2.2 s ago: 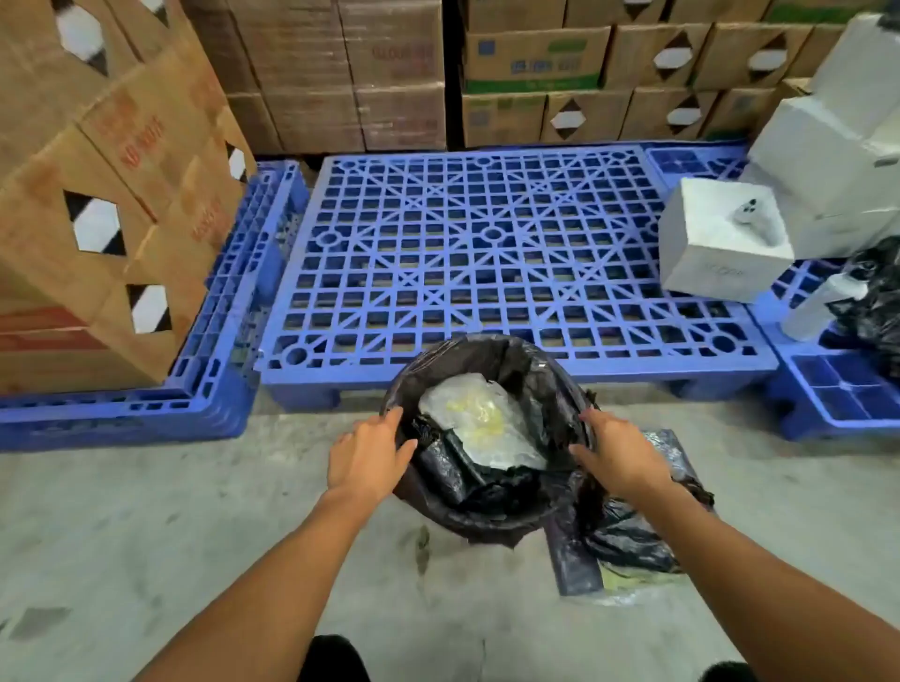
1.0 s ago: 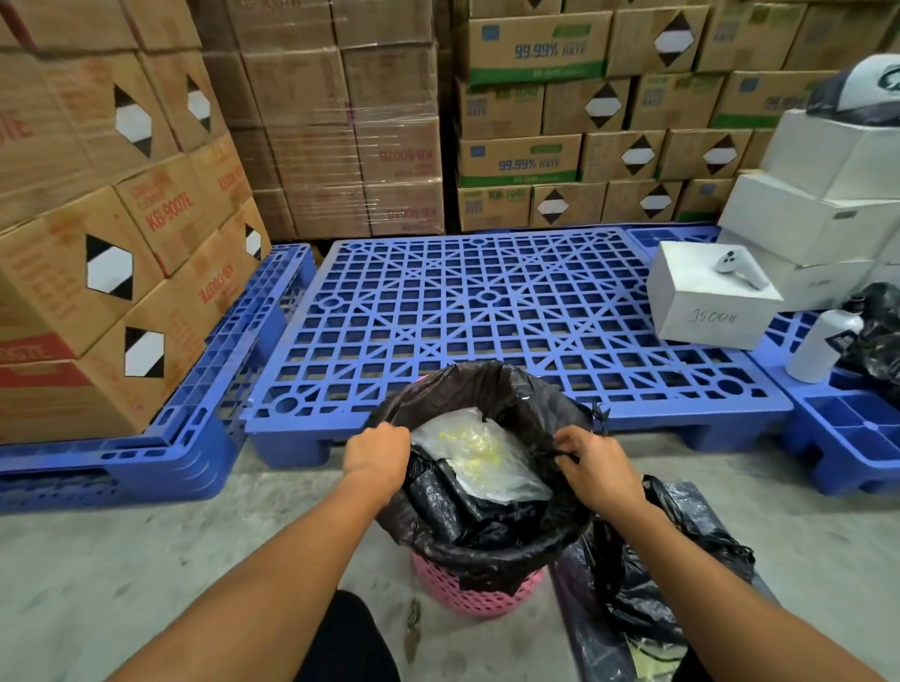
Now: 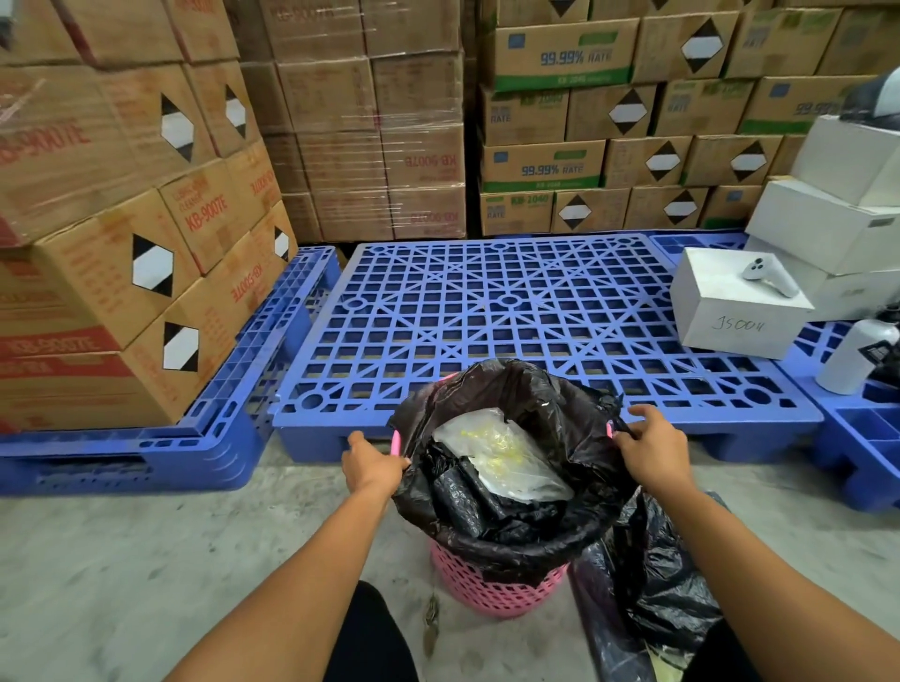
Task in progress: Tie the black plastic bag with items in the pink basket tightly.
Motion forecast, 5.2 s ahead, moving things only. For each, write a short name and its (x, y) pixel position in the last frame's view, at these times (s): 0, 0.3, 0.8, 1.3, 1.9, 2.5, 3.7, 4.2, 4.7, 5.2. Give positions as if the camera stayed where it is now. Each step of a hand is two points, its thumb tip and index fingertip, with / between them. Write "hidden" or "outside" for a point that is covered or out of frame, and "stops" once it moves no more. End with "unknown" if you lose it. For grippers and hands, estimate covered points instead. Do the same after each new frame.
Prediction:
filled black plastic bag: (506, 472) (508, 474) (510, 473) (507, 470) (501, 474) (491, 487) (495, 502) (506, 509) stops
left hand: (407, 462)/(364, 439) (416, 467)/(370, 449) (404, 454)/(419, 411) (438, 422)/(403, 390) (496, 354)/(493, 355) (514, 364)/(515, 352) (488, 454)/(501, 399) (481, 444)/(522, 395) (487, 462)/(492, 388) (481, 455)/(494, 390)
right hand: (618, 431)/(631, 411) (598, 420)/(610, 400) (584, 416)/(595, 399) (548, 409)/(556, 383) (542, 396)/(550, 360) (493, 425)/(518, 393) (526, 435)/(519, 405) (513, 421)/(506, 391) (507, 421)/(508, 410) (501, 450)/(501, 429)

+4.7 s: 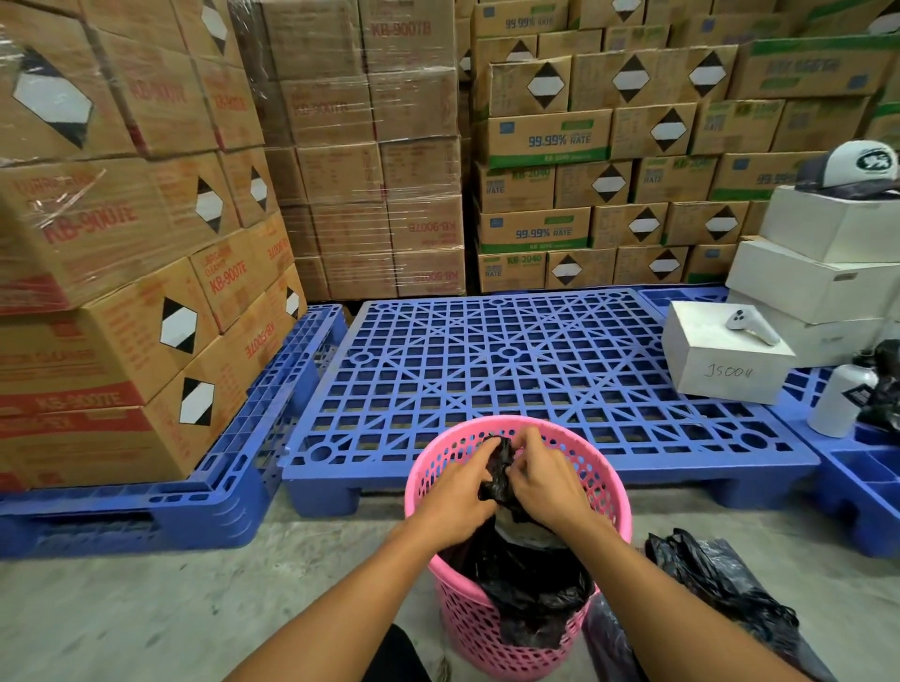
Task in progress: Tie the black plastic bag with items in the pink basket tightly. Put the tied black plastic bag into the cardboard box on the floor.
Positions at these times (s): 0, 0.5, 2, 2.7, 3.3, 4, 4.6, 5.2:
filled black plastic bag: (517, 551) (522, 552) (517, 523) (526, 534) (508, 534) (511, 455) outside hidden
left hand: (498, 503)/(500, 432) (492, 497)/(502, 433) (432, 503)/(437, 463) (511, 503)/(524, 469) (503, 493)/(501, 438) (453, 401)/(421, 387) outside unknown
right hand: (515, 463)/(515, 452) (510, 491)/(509, 471) (595, 512)/(598, 492) (520, 464)/(518, 445) (500, 501)/(498, 454) (491, 389)/(495, 369) outside outside

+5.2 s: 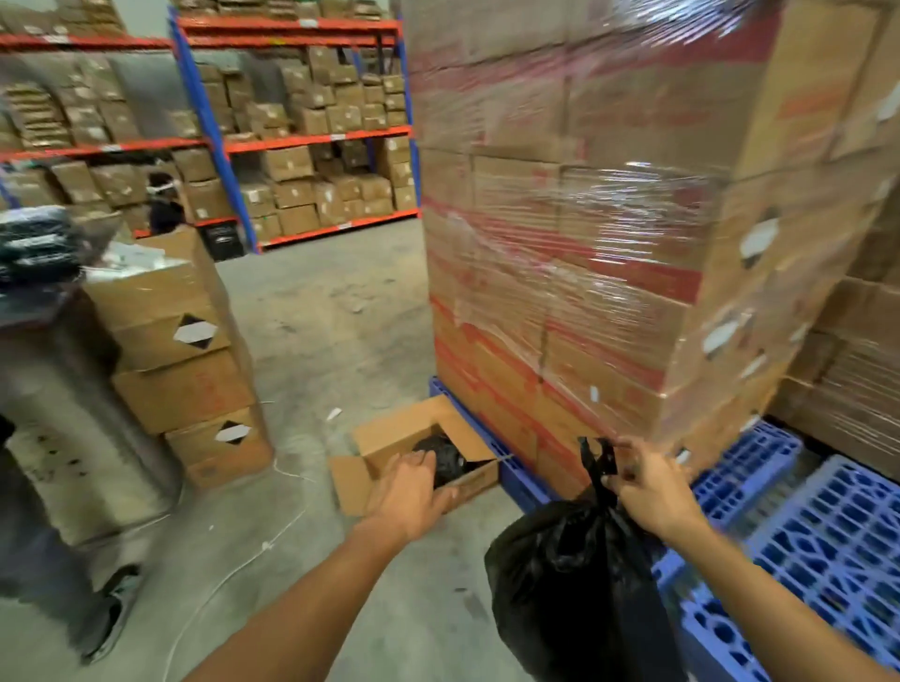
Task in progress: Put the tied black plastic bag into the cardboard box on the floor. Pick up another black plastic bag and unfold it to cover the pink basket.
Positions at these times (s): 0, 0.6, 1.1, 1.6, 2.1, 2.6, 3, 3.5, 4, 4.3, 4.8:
filled black plastic bag: (579, 588) (398, 388) (365, 380) (373, 409) (348, 341) hidden hidden hidden hidden hidden hidden
left hand: (455, 484)/(433, 456) (346, 392)/(334, 384) (335, 386)/(329, 384) (344, 404)/(338, 404) (354, 287)/(351, 281) (494, 263)/(505, 245) (676, 424)/(709, 405) outside outside outside outside
right hand: (603, 482)/(611, 446) (406, 364)/(413, 350) (386, 375)/(391, 370) (391, 413)/(397, 407) (382, 287)/(395, 277) (509, 269)/(545, 260) (730, 475)/(834, 503) outside unknown

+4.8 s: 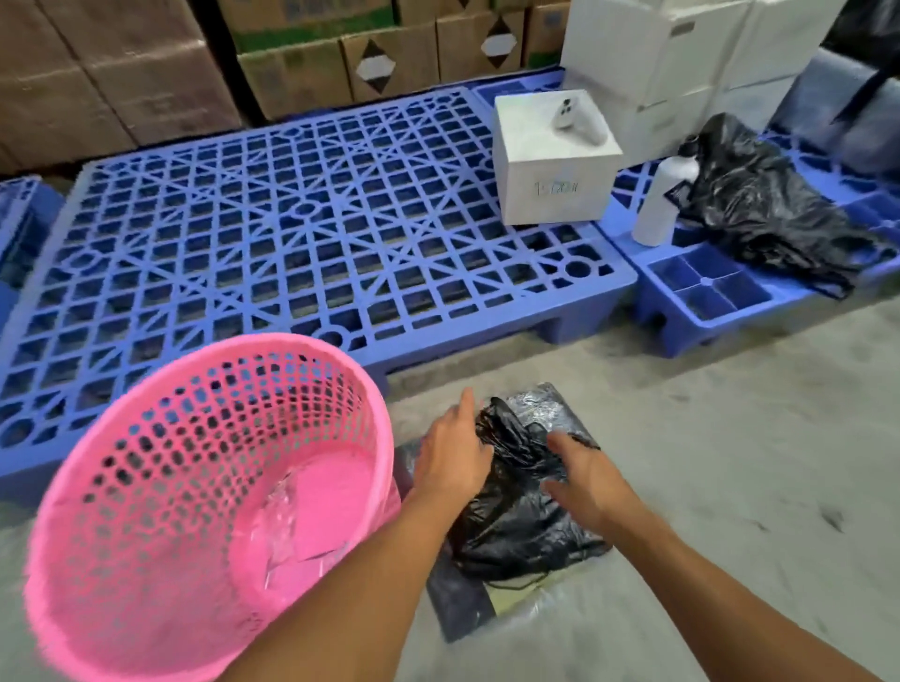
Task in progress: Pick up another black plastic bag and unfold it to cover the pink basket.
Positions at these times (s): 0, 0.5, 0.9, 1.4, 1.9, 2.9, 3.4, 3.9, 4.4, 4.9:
empty black plastic bag: (520, 499) (525, 502) (534, 399) (257, 265) hidden (109, 596) (146, 564) (135, 535) (217, 493) (244, 436)
left hand: (488, 443)/(468, 387) (459, 451)/(453, 406) (474, 271)/(430, 207) outside unknown
right hand: (544, 481)/(547, 432) (545, 468)/(540, 425) (550, 362)/(583, 257) (395, 144)/(403, 108) unknown

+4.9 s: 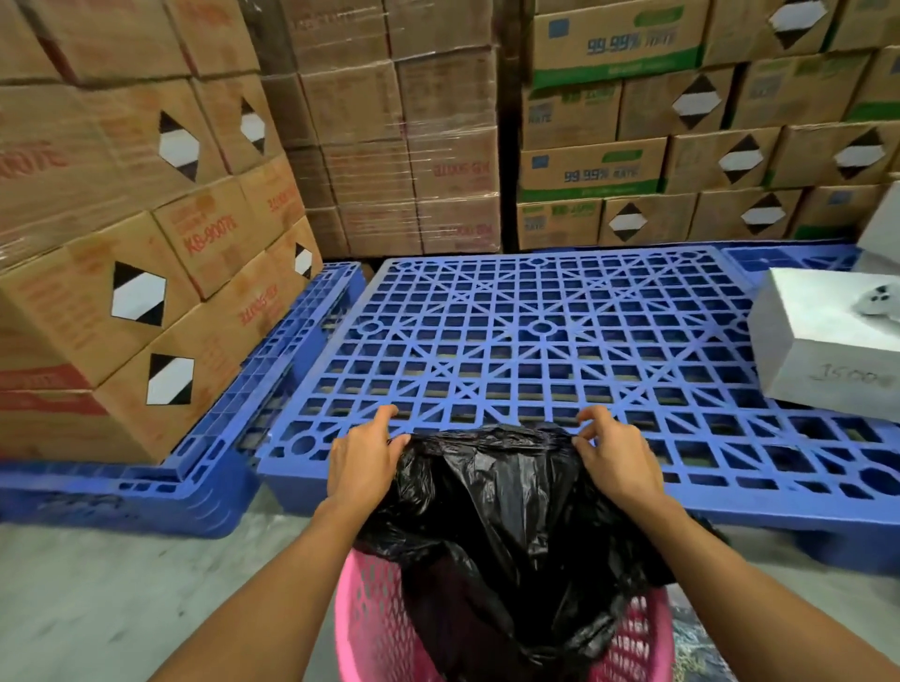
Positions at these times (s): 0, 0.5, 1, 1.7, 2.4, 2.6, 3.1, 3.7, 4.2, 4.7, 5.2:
empty black plastic bag: (506, 541) (506, 546) (508, 551) (495, 582) (478, 609) (481, 614) (471, 645) (475, 643) (479, 652) (491, 642) (481, 645)
left hand: (407, 428)/(392, 405) (405, 443)/(407, 408) (439, 469)/(424, 428) (473, 617)/(495, 524) outside/(447, 648) outside/(437, 658) outside outside/(356, 615) (346, 631)/(351, 564) (348, 619)/(348, 552) (351, 623)/(329, 547)
right hand: (580, 431)/(580, 416) (597, 455)/(591, 439) (565, 497)/(585, 475) (570, 640)/(570, 572) outside outside outside outside (418, 520)/(412, 502) (408, 498)/(386, 485) (366, 482)/(352, 479)

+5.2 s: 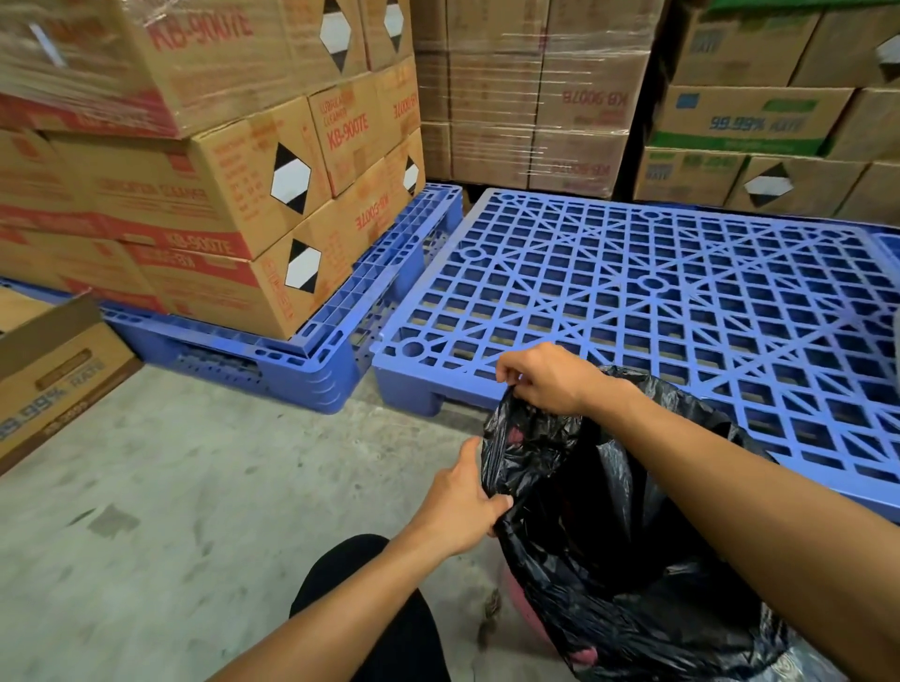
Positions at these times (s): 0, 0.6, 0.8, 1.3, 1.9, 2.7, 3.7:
empty black plastic bag: (626, 534) (632, 532) (639, 532) (635, 530) (639, 534) (644, 520) (642, 515)
left hand: (510, 491)/(485, 429) (513, 499)/(495, 433) (547, 435)/(518, 381) (540, 437)/(505, 397) (540, 452)/(503, 399) (540, 455)/(500, 398) (515, 436)/(505, 404)
right hand: (519, 383)/(505, 378) (499, 394)/(500, 404) (525, 360)/(526, 364) (558, 371)/(555, 375) (576, 377)/(580, 381) (565, 363)/(570, 369) (489, 597)/(491, 580)

